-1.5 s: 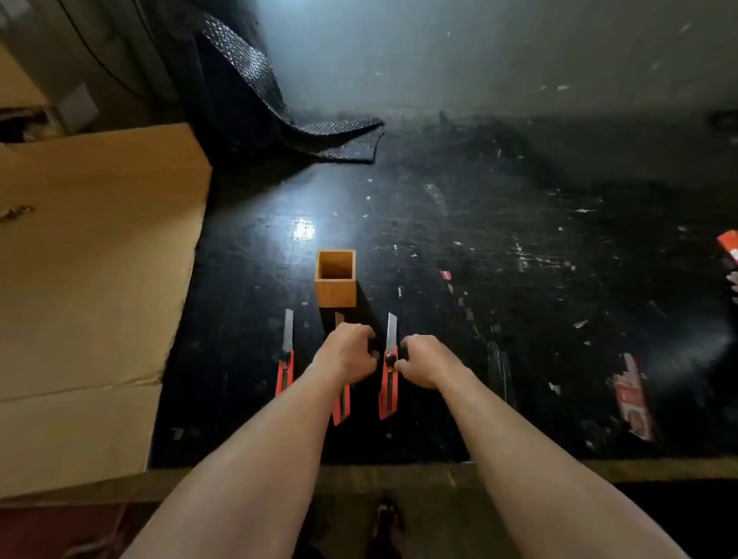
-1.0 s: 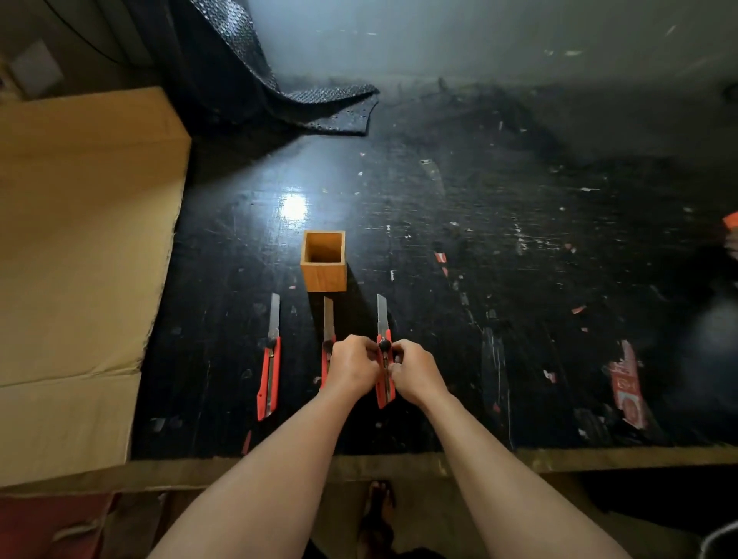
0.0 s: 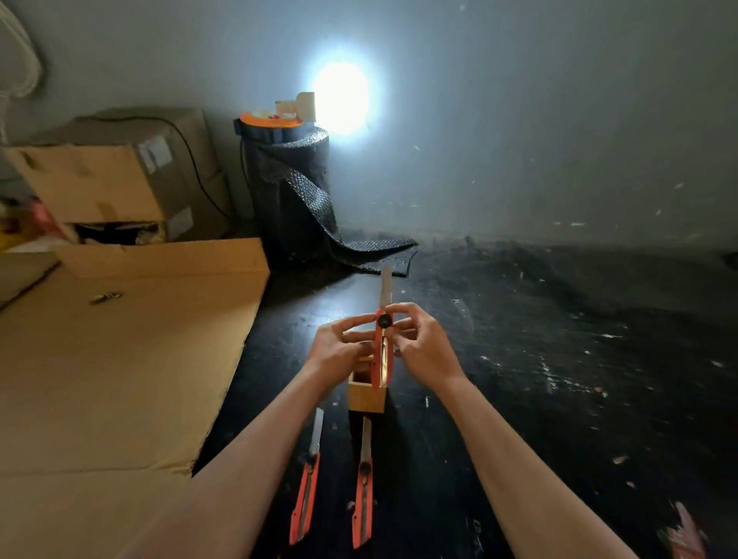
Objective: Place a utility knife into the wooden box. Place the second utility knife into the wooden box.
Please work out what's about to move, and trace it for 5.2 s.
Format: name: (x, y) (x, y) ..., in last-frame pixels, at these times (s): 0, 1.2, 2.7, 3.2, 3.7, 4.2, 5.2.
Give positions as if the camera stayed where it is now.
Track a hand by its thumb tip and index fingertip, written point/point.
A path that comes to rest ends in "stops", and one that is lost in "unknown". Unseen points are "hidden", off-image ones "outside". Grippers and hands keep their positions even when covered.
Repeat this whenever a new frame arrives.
red utility knife: (383, 343) (378, 327) (374, 302) (370, 311) (364, 324) (364, 332) (380, 361)
left hand: (372, 353)/(378, 324) (368, 334)/(374, 306) (368, 314)/(367, 287) (367, 332)/(369, 308) (367, 392)/(351, 346) (366, 389)/(355, 346) (359, 455)/(358, 437)
right hand: (389, 329)/(385, 312) (383, 349)/(377, 340) (376, 339)/(374, 324) (375, 319)/(377, 308) (375, 339)/(375, 335) (380, 348)/(376, 346) (377, 443)/(383, 426)

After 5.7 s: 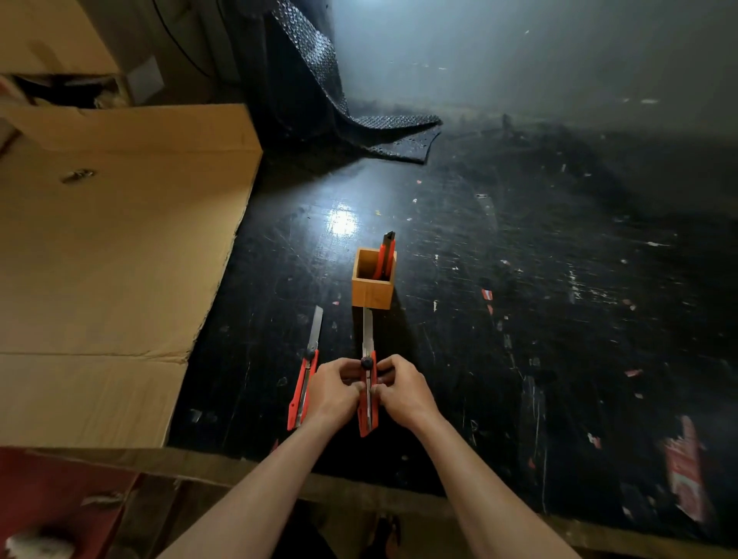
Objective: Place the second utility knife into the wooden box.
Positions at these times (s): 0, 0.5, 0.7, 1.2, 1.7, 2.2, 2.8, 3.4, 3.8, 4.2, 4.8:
red utility knife: (368, 390) (368, 284) (371, 237) (388, 195) (389, 179) (394, 177) (400, 146) (403, 133) (401, 138) (393, 181) (379, 249)
left hand: (364, 384)/(368, 364) (361, 290)/(369, 261) (351, 254)/(369, 214) (370, 204)/(385, 161) (373, 192)/(386, 153) (379, 182)/(386, 145) (382, 151)/(388, 110) (389, 141)/(394, 98) (387, 147)/(395, 104) (376, 192)/(385, 157) (371, 277)/(354, 242)
right hand: (374, 383)/(373, 367) (380, 285)/(381, 267) (375, 227)/(385, 207) (397, 149)/(392, 135) (394, 202)/(386, 187) (393, 215)/(388, 202) (386, 188)/(400, 159) (397, 183)/(401, 162) (395, 187)/(400, 167) (387, 164)/(401, 137) (379, 234)/(380, 234)

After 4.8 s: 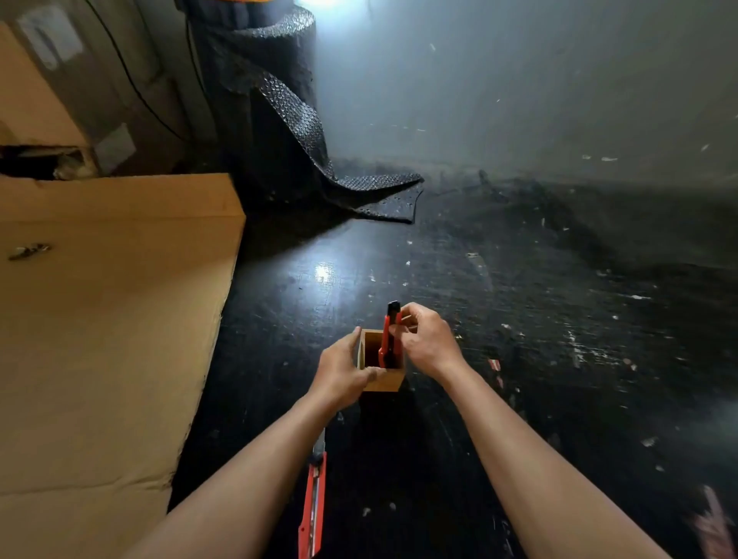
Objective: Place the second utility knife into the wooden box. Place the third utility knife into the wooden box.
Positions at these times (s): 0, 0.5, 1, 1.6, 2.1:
red utility knife: (390, 337) (374, 348) (382, 357) (392, 355) (392, 355)
red utility knife: (312, 501) (312, 501) (312, 501) (310, 506) (327, 481)
left hand: (385, 370)/(361, 328) (382, 373)/(370, 329) (371, 374)/(350, 339) (315, 493)/(310, 473) (325, 474)/(330, 451)
right hand: (391, 323)/(392, 323) (382, 337)/(376, 336) (383, 339)/(385, 329) (325, 499)/(327, 494) (332, 485)/(335, 464)

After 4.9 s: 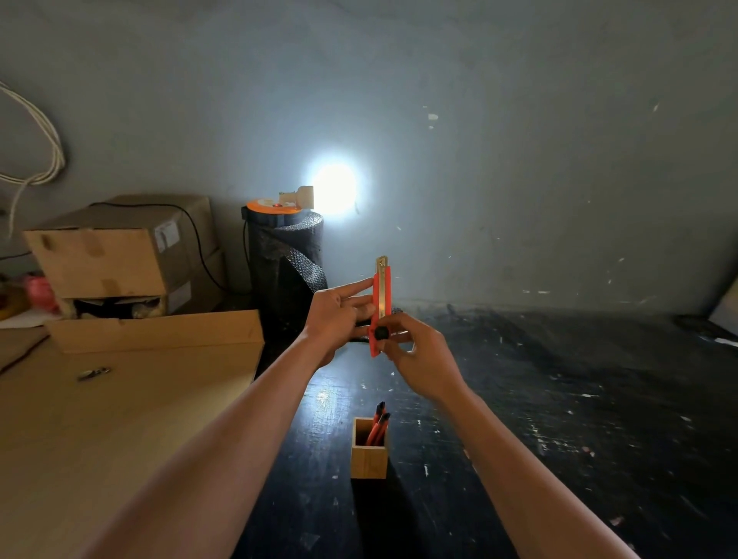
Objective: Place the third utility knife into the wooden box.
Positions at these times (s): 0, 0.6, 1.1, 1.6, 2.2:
red utility knife: (381, 307) (383, 306) (380, 338) (373, 384) (363, 417)
left hand: (372, 312)/(377, 284) (374, 313)/(378, 285) (371, 345)/(377, 317) (365, 432)/(353, 398) (363, 444)/(358, 415)
right hand: (379, 338)/(377, 322) (379, 339)/(384, 330) (380, 324)/(387, 307) (371, 371)/(375, 372) (374, 390)/(367, 389)

